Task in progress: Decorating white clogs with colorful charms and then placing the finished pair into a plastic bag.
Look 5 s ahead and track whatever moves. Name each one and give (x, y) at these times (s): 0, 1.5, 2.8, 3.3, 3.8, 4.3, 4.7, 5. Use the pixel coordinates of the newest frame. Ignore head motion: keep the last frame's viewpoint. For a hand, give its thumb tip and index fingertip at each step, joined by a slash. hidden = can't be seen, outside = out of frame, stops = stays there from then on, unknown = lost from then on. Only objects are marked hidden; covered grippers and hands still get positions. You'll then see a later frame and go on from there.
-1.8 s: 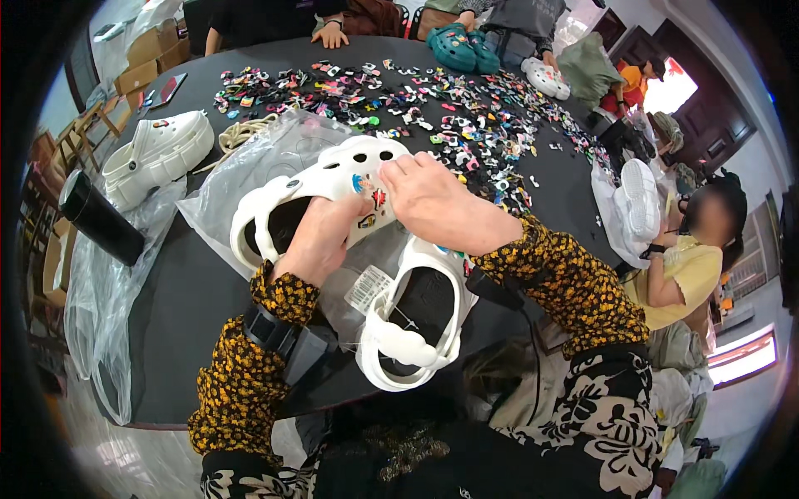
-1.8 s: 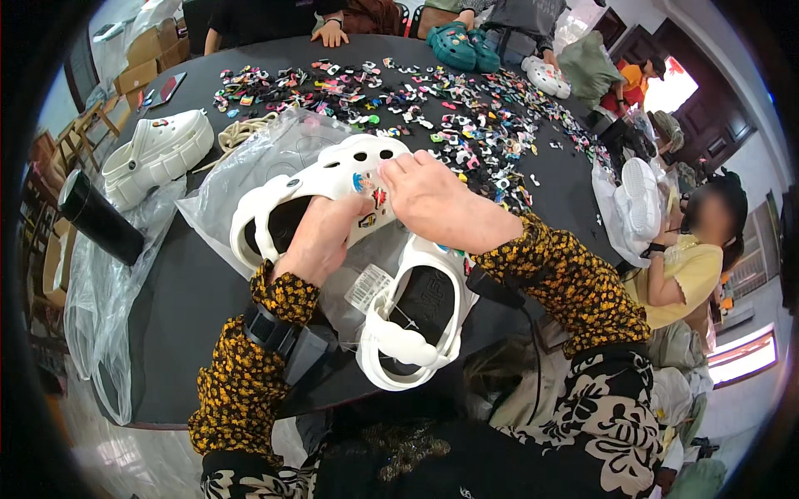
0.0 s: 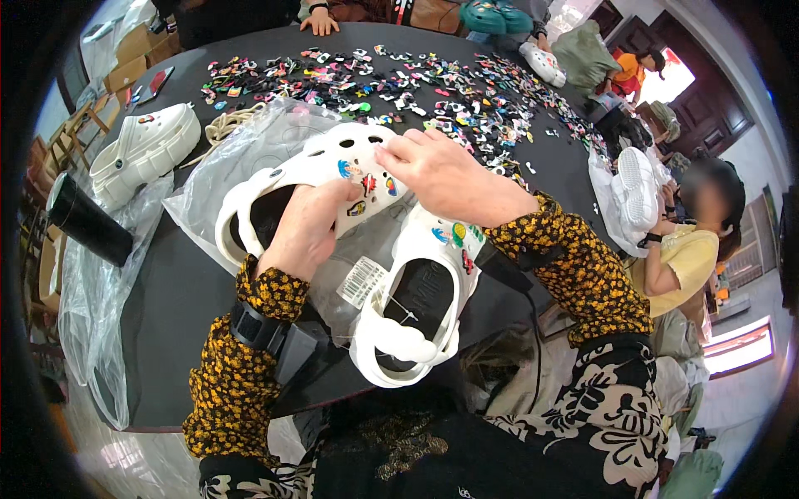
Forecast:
white clog with a few small charms: (312, 187) (337, 182) (334, 182) (318, 183) (327, 184) (338, 186) stops
left hand: (357, 188)/(361, 166) (353, 188)/(360, 168) (324, 187)/(322, 167) (291, 144)/(304, 153) (299, 161)/(308, 162) (318, 181)/(315, 167) unknown
right hand: (414, 177)/(385, 156) (420, 121)/(414, 118) (502, 167)/(501, 164) (500, 184)/(504, 181) (503, 196)/(508, 187) (501, 164)/(496, 171) (500, 153)/(495, 151) (501, 149)/(496, 142)

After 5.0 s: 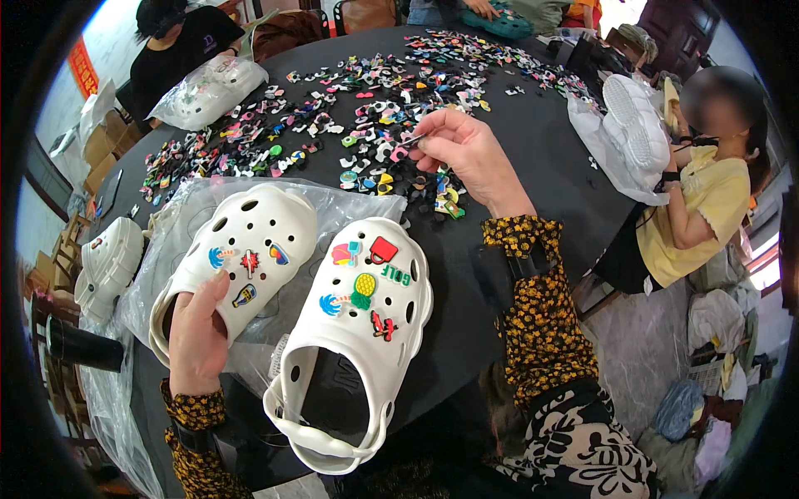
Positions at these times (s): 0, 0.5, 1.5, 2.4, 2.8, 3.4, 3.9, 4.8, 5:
white clog with pineapple and golf charms: (353, 334) (353, 334) (353, 334) (353, 334) (353, 334) (353, 330) (359, 331) (330, 317) (323, 313)
pink and white charm: (412, 141) (380, 157) (367, 222) hidden hidden hidden hidden hidden hidden
right hand: (422, 142)/(414, 134) (397, 158)/(392, 145) (393, 213)/(374, 213) (370, 244)/(353, 236) (373, 222)/(364, 215) (351, 230)/(330, 222) (376, 240)/(350, 236) (368, 252)/(358, 230) (364, 242)/(355, 219)

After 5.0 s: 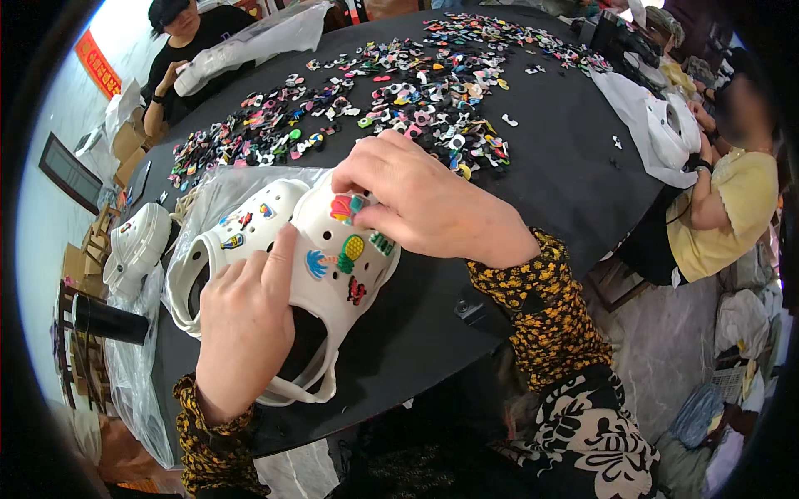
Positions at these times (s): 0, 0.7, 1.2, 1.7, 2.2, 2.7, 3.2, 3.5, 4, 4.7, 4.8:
white clog with pineapple and golf charms: (325, 284) (322, 281) (320, 281) (319, 280) (318, 276) (313, 271) (314, 270) (314, 268) (333, 275) (330, 300) (327, 302)
left hand: (269, 291)/(284, 227) (264, 289)/(281, 225) (265, 287)/(279, 225) (264, 281)/(276, 224) (264, 276)/(279, 218) (257, 269)/(276, 216) (255, 270)/(273, 215) (255, 268)/(275, 216) (272, 267)/(292, 227) (259, 309)/(277, 268) (254, 305)/(273, 266)
right hand: (362, 216)/(352, 194) (359, 209)/(365, 191) (353, 206)/(355, 190) (349, 201)/(336, 187) (336, 196)/(337, 188) (323, 182)/(331, 179) (343, 177)/(336, 177) (377, 141)/(372, 141) (396, 127)/(391, 125) (412, 131)/(410, 130) (416, 132)/(415, 131)

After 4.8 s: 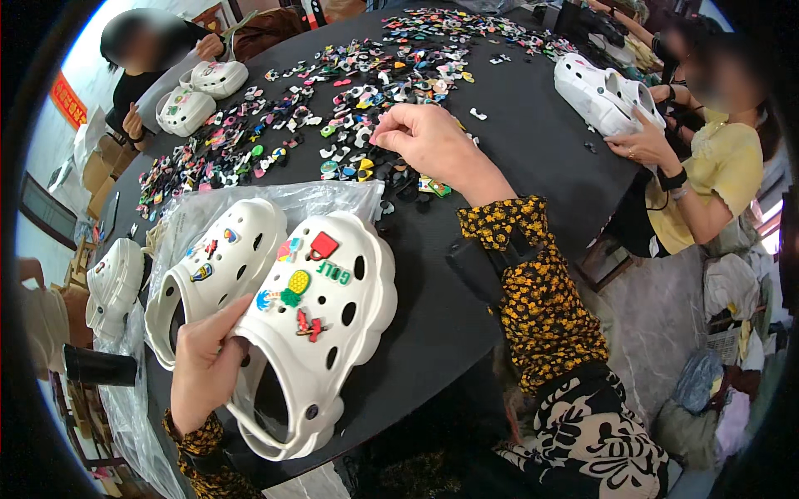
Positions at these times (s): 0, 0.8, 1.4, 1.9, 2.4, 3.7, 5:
white clog with pineapple and golf charms: (310, 327) (262, 309) (300, 336) (306, 340) stops
left hand: (235, 342)/(249, 298) (197, 323)/(200, 283) (224, 346)/(232, 311) (169, 297)/(176, 283) (174, 294)/(174, 276) (192, 294)/(186, 271) (181, 286)/(176, 274)
right hand: (382, 138)/(381, 137) (408, 151)/(411, 150) (410, 168)/(406, 158) (400, 145)/(396, 139) (395, 140)/(387, 143) (397, 170)/(395, 162) (395, 149)/(386, 149)

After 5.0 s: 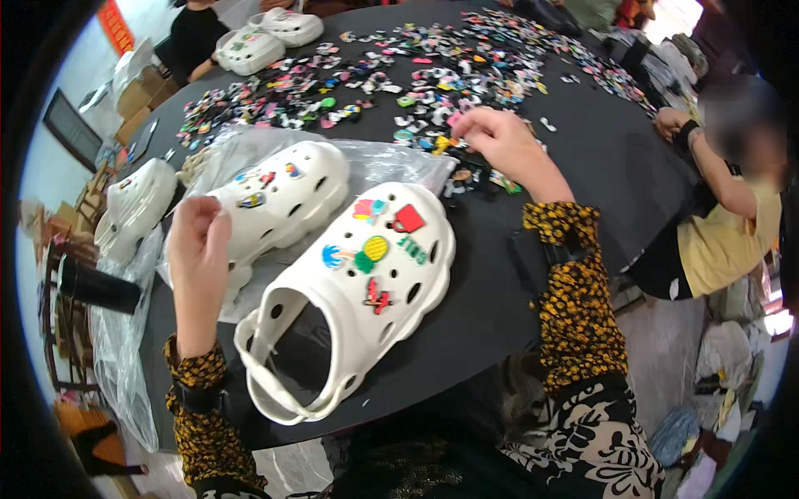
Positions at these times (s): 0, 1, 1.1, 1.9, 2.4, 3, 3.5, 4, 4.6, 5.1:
white clog with a few small charms: (265, 202) (258, 218) (257, 219) (246, 230) (255, 225) (248, 228) (246, 229) (246, 231) (246, 234) (266, 224)
small orange and black charm: hidden (441, 122) (435, 119) (304, 163) (309, 162) (308, 167) (308, 171) (311, 177) (309, 168) hidden
left hand: (219, 216)/(216, 203) (250, 223)/(265, 227) (252, 224)/(268, 227) (282, 224)/(291, 208) (285, 226)/(292, 213) (280, 224)/(284, 232) (282, 228)/(286, 235) (288, 234)/(281, 248) (283, 228)/(287, 232) (283, 224)/(294, 213)
right hand: (468, 135)/(459, 133) (447, 132)/(443, 126) (442, 130)/(438, 124) (318, 161)/(315, 153) (329, 160)/(321, 155) (328, 166)/(320, 162) (332, 175)/(324, 171) (357, 195)/(329, 182) (350, 183)/(329, 174) (391, 114)/(382, 104)

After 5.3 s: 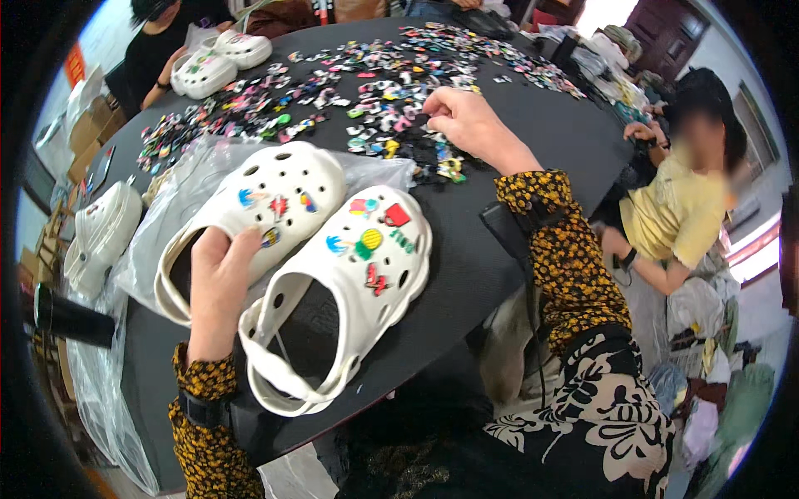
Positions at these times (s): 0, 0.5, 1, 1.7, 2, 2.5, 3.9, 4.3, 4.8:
white clog with a few small charms: (256, 218) (253, 216) (250, 219) (250, 220) (250, 220) (247, 215) (238, 221) (242, 221) (245, 219)
left hand: (252, 231)/(259, 219) (232, 236)/(236, 220) (224, 240)/(229, 224) (229, 239)/(234, 224) (228, 239)/(233, 224) (224, 232)/(232, 221) (207, 243)/(212, 230) (211, 240)/(217, 226) (213, 240)/(219, 226)
right hand: (432, 121)/(430, 111) (450, 146)/(446, 142) (447, 179)/(439, 167) (449, 136)/(438, 141) (456, 136)/(451, 134) (398, 188)/(384, 184) (399, 191)/(390, 182) (455, 144)/(444, 141) (490, 122)/(476, 119)

